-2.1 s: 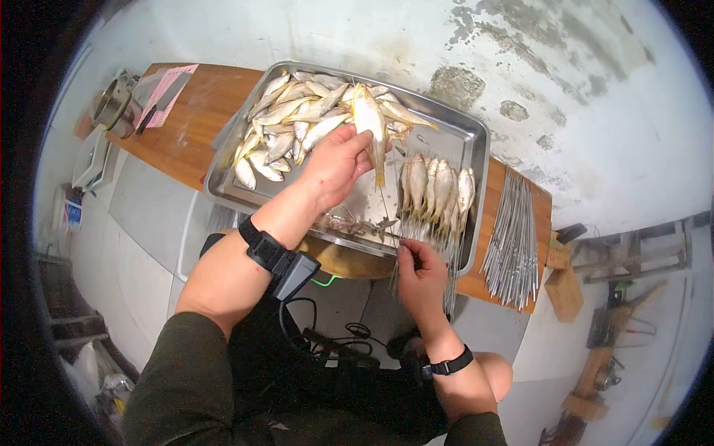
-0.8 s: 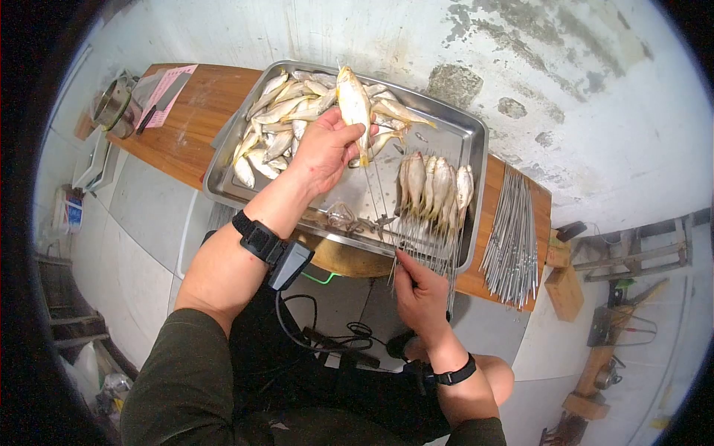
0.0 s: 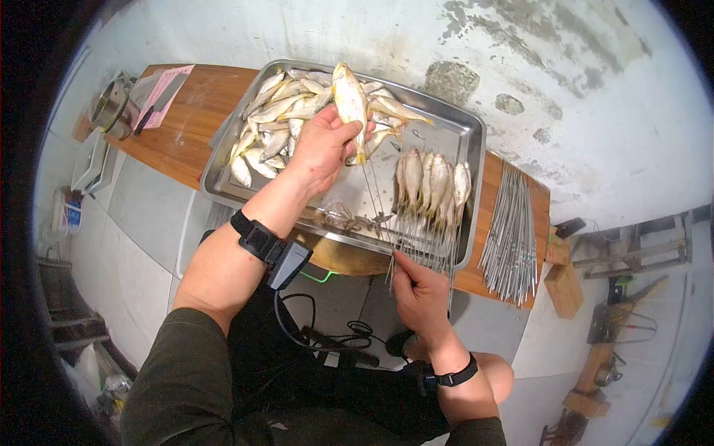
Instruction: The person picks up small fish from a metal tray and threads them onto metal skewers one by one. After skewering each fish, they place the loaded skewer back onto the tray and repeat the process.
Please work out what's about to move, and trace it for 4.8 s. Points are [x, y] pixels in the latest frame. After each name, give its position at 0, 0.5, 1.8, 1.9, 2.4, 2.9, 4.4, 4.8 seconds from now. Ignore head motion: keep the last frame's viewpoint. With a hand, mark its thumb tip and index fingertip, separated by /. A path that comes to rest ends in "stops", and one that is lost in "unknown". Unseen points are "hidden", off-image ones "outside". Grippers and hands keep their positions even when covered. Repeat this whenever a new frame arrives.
yellowish small fish: [350, 103] [353, 105] [357, 107] [356, 108] [359, 113] [361, 115] [358, 124] [359, 126]
thin metal skewer: [363, 168] [366, 171] [369, 173] [370, 174] [372, 179] [374, 181] [372, 191] [373, 193]
left hand: [360, 123]/[363, 110] [364, 124]/[368, 114] [368, 126]/[372, 115] stops
right hand: [399, 271]/[398, 254] [398, 271]/[399, 254] [401, 270]/[401, 255] [399, 268]/[399, 253] [391, 262]/[393, 247] [389, 255]/[391, 242] stops

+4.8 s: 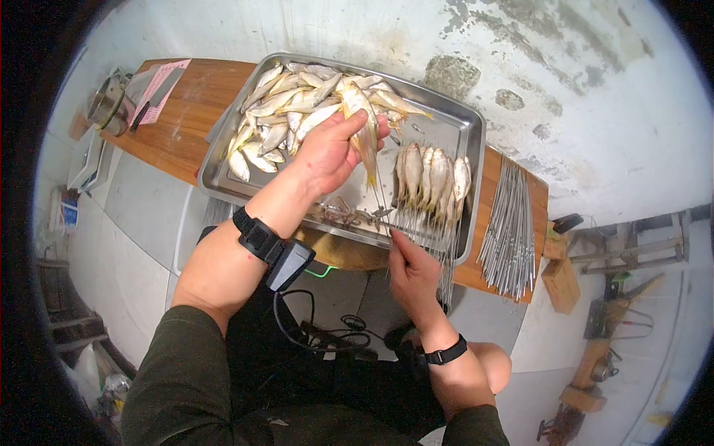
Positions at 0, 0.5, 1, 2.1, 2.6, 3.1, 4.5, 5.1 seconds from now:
yellowish small fish: [360, 120] [363, 129] [360, 128] [367, 143] [371, 150] [376, 159] [424, 174] [424, 174]
thin metal skewer: [375, 187] [379, 191] [375, 190] [378, 196] [378, 198] [381, 205] hidden hidden
thin metal skewer: [380, 186] [383, 187] [380, 187] [382, 192] [381, 195] [384, 203] hidden hidden
left hand: [358, 109]/[376, 114] [357, 107]/[375, 108] [353, 103]/[372, 106] [356, 109]/[373, 112] [363, 115]/[379, 120] [374, 126]/[383, 131] [341, 117]/[339, 121] [312, 87]/[305, 86]
right hand: [395, 247]/[396, 232] [397, 243]/[397, 226] [398, 249]/[396, 233] [398, 242]/[398, 229] [393, 239]/[395, 226] [391, 233]/[392, 224] [487, 239]/[487, 238] [459, 249]/[464, 249]

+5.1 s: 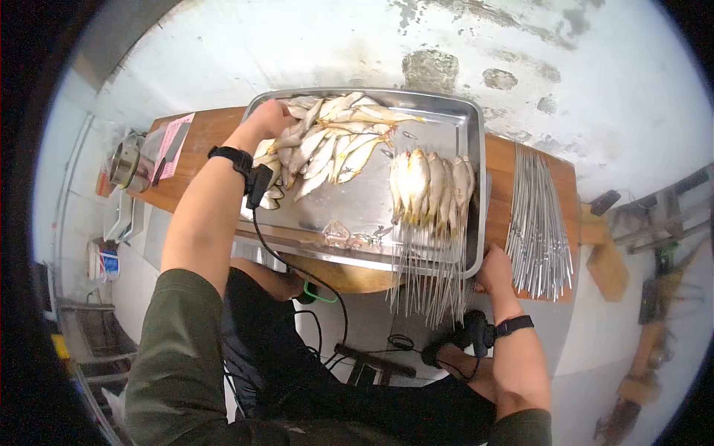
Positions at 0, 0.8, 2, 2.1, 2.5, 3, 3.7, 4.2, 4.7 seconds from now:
silvery small fish: [309, 116] [307, 110] [313, 168] [318, 168] [327, 150] stops
thin metal skewer: hidden hidden [389, 248] [384, 241] [378, 226] [370, 227] [371, 225] stops
left hand: [291, 121]/[286, 121] [301, 115]/[301, 118] [311, 173]/[306, 153] [315, 170]/[318, 156] [325, 149]/[336, 142] [326, 144]/[337, 139] stops
right hand: [479, 256]/[486, 254] [483, 247]/[490, 250] [402, 305]/[406, 303] [399, 302]/[402, 297] [396, 282]/[396, 273] [392, 281]/[392, 280] stops

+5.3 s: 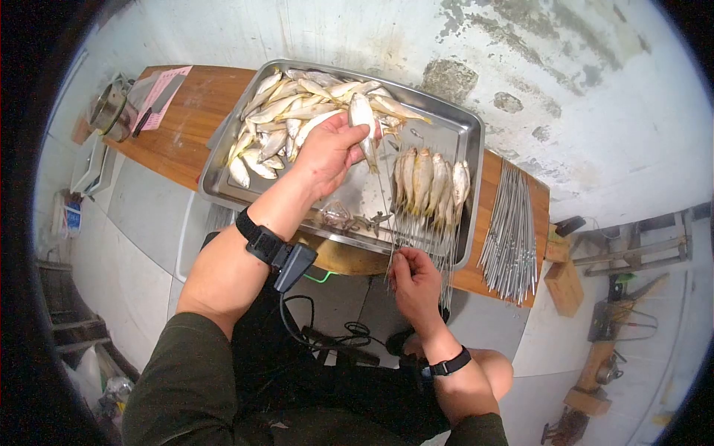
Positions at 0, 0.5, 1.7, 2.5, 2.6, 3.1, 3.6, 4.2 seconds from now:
silvery small fish: [363, 126] [360, 123] [359, 135] [366, 146] [368, 152] [375, 160] [388, 161] [365, 131]
thin metal skewer: hidden hidden [387, 186] [389, 187] [389, 187] [390, 186] [397, 186] [407, 189]
left hand: [367, 125]/[374, 121] [360, 119]/[368, 115] [355, 117]/[368, 113] [357, 115]/[369, 121] [359, 118]/[371, 125] [368, 127]/[380, 133] [374, 140]/[381, 146] [364, 132]/[375, 134]
right hand: [396, 257]/[395, 255] [396, 253]/[394, 252] [396, 246]/[393, 244] [396, 243]/[393, 241] [395, 241]/[393, 239] [393, 237]/[390, 236] [398, 231]/[396, 229] [411, 237]/[413, 233]

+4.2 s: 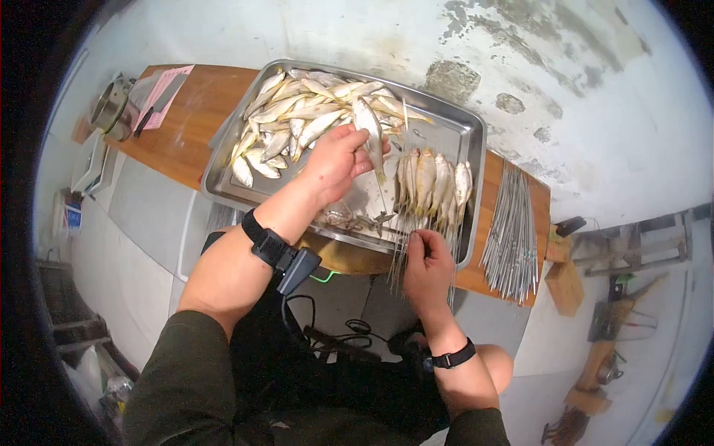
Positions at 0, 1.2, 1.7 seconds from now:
silvery small fish: [369, 132] [359, 113] [361, 114]
thin metal skewer: [382, 194] [374, 178] [375, 179]
thin metal skewer: [411, 190] [391, 201] [391, 202]
left hand: [368, 132]/[379, 135] [366, 124]/[371, 115] [367, 125]/[372, 116]
right hand: [415, 237]/[416, 233] [408, 264]/[407, 248] [410, 264]/[408, 249]

